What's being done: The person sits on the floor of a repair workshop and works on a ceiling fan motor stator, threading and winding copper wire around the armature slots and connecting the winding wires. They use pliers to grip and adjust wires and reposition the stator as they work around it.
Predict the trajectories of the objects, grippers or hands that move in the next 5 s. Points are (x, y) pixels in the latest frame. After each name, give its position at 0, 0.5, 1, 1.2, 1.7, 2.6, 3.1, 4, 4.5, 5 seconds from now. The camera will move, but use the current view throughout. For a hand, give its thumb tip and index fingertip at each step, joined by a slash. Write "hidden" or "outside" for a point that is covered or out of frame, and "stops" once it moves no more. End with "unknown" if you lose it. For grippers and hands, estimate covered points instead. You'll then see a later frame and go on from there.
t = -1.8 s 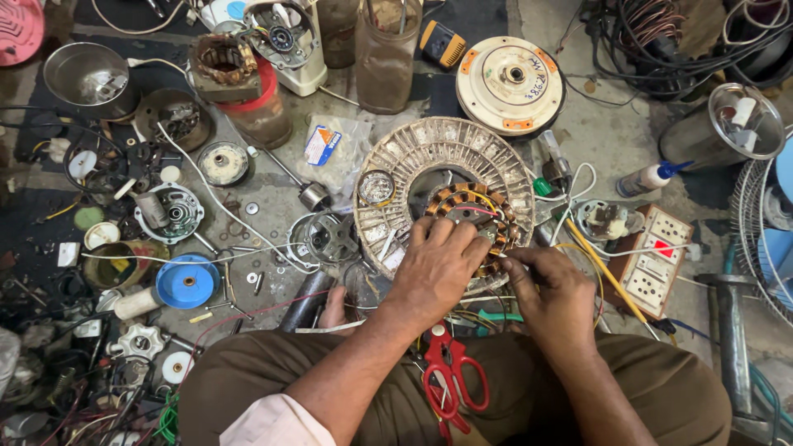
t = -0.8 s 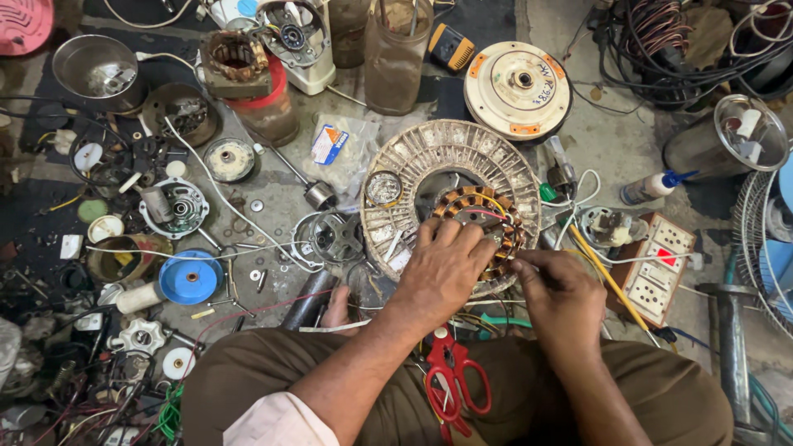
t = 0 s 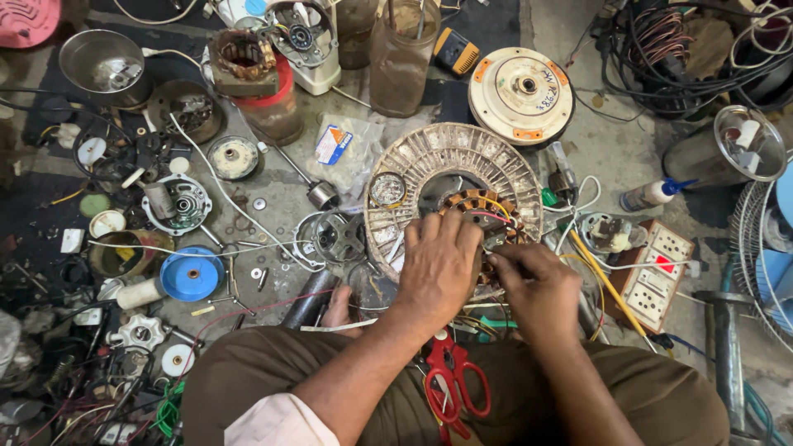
small white insulation sleeve: hidden hidden hidden hidden hidden hidden (462, 232) (475, 243) (475, 243) (485, 241)
left hand: (475, 248)/(474, 235) (473, 250)/(472, 220) (474, 253)/(479, 224) (475, 247)/(479, 221) (489, 266)/(486, 250) (438, 221)/(444, 206) (442, 232)/(451, 227) (462, 246)/(473, 234) (452, 235)/(467, 224) (439, 219)/(453, 209)
right hand: (497, 259)/(502, 251) (498, 260)/(501, 254) (488, 251)/(492, 243) (500, 262)/(511, 246) (502, 267)/(509, 256) (506, 259)/(505, 259) (502, 262)/(504, 260) (472, 261)/(491, 240) (487, 249)/(513, 234) (504, 227)/(517, 207)

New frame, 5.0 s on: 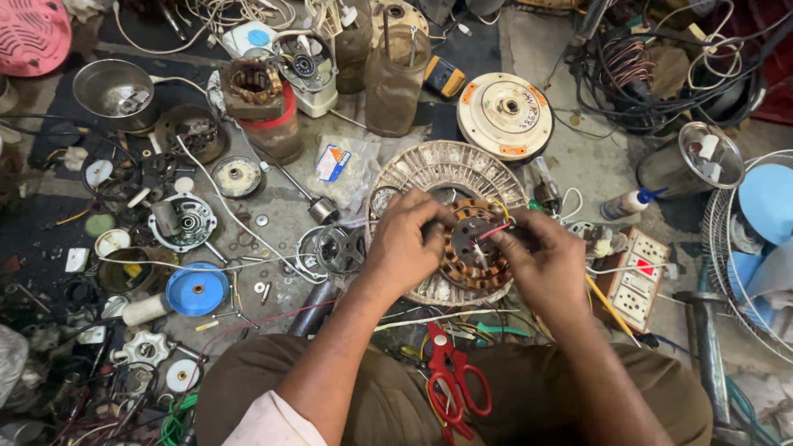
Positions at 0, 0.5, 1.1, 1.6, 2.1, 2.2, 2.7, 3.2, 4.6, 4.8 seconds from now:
small white insulation sleeve: (478, 250) (488, 252) (485, 253) (485, 252) (501, 245) (501, 244) (499, 243) (494, 248) (502, 252) (503, 252)
left hand: (435, 231)/(447, 221) (464, 253)/(470, 236) (467, 251)/(461, 242) (473, 266)/(483, 245) (484, 265)/(488, 243) (484, 266)/(490, 243) (481, 273)/(483, 253) (475, 269)/(488, 260) (489, 272)/(499, 262) (492, 272)/(499, 262)
right hand: (496, 237)/(507, 218) (497, 232)/(499, 211) (483, 279)/(486, 269) (485, 271)/(490, 263) (500, 267)/(504, 264) (501, 267)/(504, 264) (505, 266)/(509, 261) (500, 282)/(501, 270) (520, 269)/(515, 271) (515, 279)/(509, 277)

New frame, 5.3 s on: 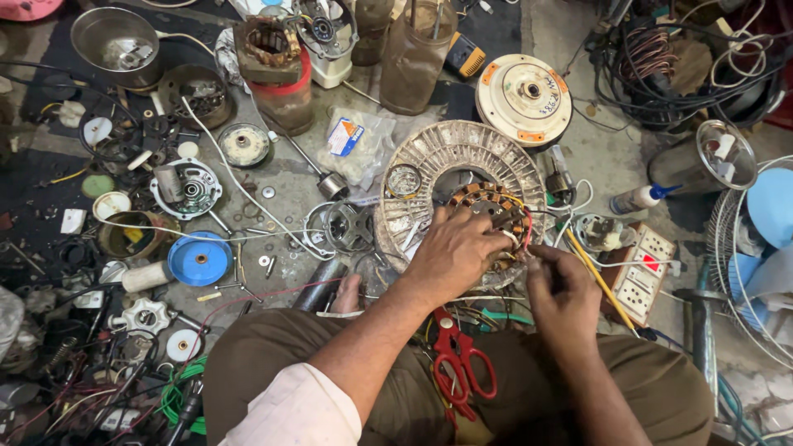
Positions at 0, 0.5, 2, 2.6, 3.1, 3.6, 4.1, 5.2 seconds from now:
right hand: (529, 263)/(533, 251) (528, 265)/(517, 271) (517, 267)/(527, 252) (523, 274)/(527, 266) (520, 278)/(533, 260) (527, 279)/(537, 262) (528, 278)/(538, 263) (519, 269)/(519, 266)

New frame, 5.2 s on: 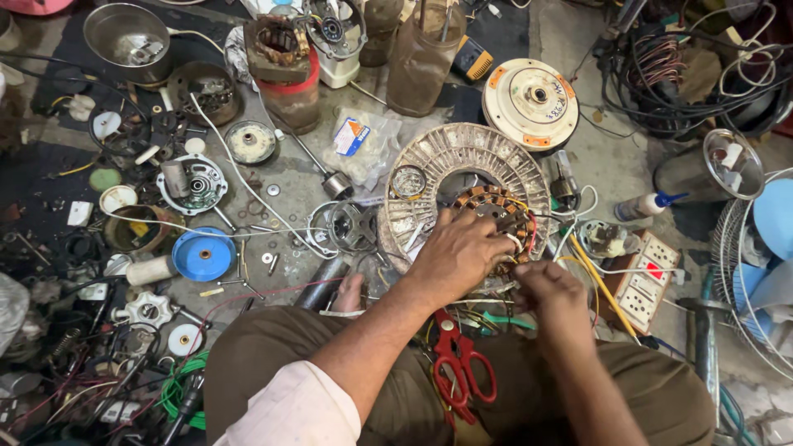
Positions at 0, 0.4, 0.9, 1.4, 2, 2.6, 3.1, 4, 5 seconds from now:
left hand: (499, 259)/(509, 251) (497, 261)/(508, 250) (492, 257)/(504, 247) (486, 253)/(507, 241) (480, 250)/(496, 240) (484, 243)/(483, 211) (501, 239)/(498, 200) (509, 261)/(505, 254) (498, 239)/(493, 203)
right hand: (521, 274)/(521, 271) (519, 272)/(523, 268) (518, 276)/(523, 267) (512, 272)/(512, 266) (501, 268)/(506, 264) (496, 252)/(505, 238) (520, 238)/(519, 241) (521, 231)/(517, 235) (517, 241)/(521, 236)

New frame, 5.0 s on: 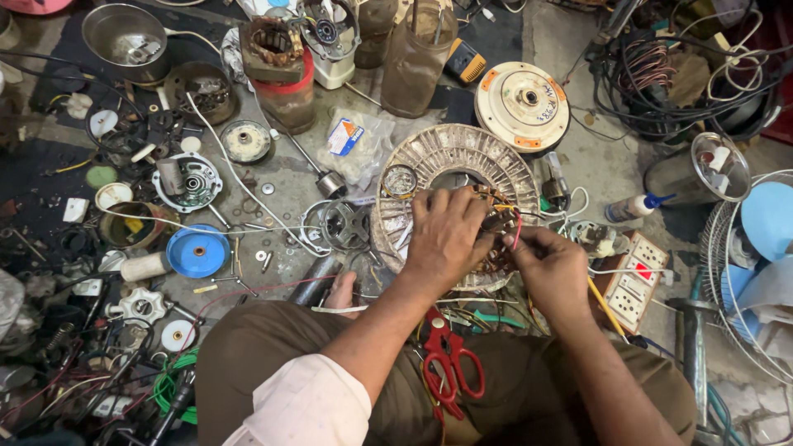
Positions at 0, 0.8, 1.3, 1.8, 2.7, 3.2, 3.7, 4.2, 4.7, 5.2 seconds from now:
left hand: (490, 239)/(485, 204) (494, 232)/(484, 218) (495, 232)/(485, 220) (485, 242)/(503, 229) (494, 231)/(488, 220) (498, 261)/(491, 256) (500, 262)/(495, 246) (498, 259)/(492, 247) (491, 242)/(505, 227) (487, 242)/(497, 230)
right hand: (509, 241)/(513, 237) (503, 250)/(508, 244) (507, 252)/(515, 246) (501, 253)/(508, 232) (514, 243)/(514, 239) (515, 239)/(512, 235) (512, 247)/(513, 241) (509, 251)/(516, 255) (501, 253)/(508, 255) (497, 259)/(504, 254)

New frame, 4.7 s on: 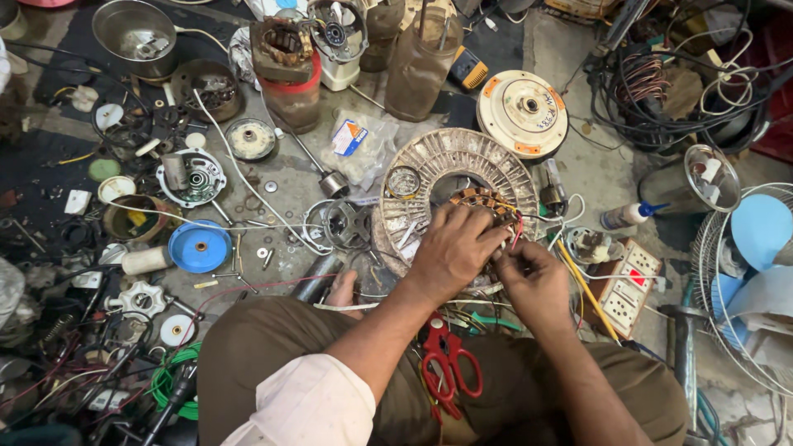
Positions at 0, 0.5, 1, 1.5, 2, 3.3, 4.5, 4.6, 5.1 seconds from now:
left hand: (490, 246)/(504, 231) (486, 245)/(496, 234) (494, 240)/(488, 231) (487, 236)/(480, 228) (448, 201)/(454, 192) (491, 210)/(492, 199) (491, 204)/(495, 188) (489, 210)/(494, 181) (489, 228)/(505, 212)
right hand: (499, 257)/(505, 259) (495, 263)/(502, 258) (501, 249)/(500, 256) (496, 258)/(502, 255) (491, 257)/(502, 249) (487, 253)/(496, 246) (499, 244)/(504, 248) (505, 242)/(507, 247) (498, 246)/(500, 241)

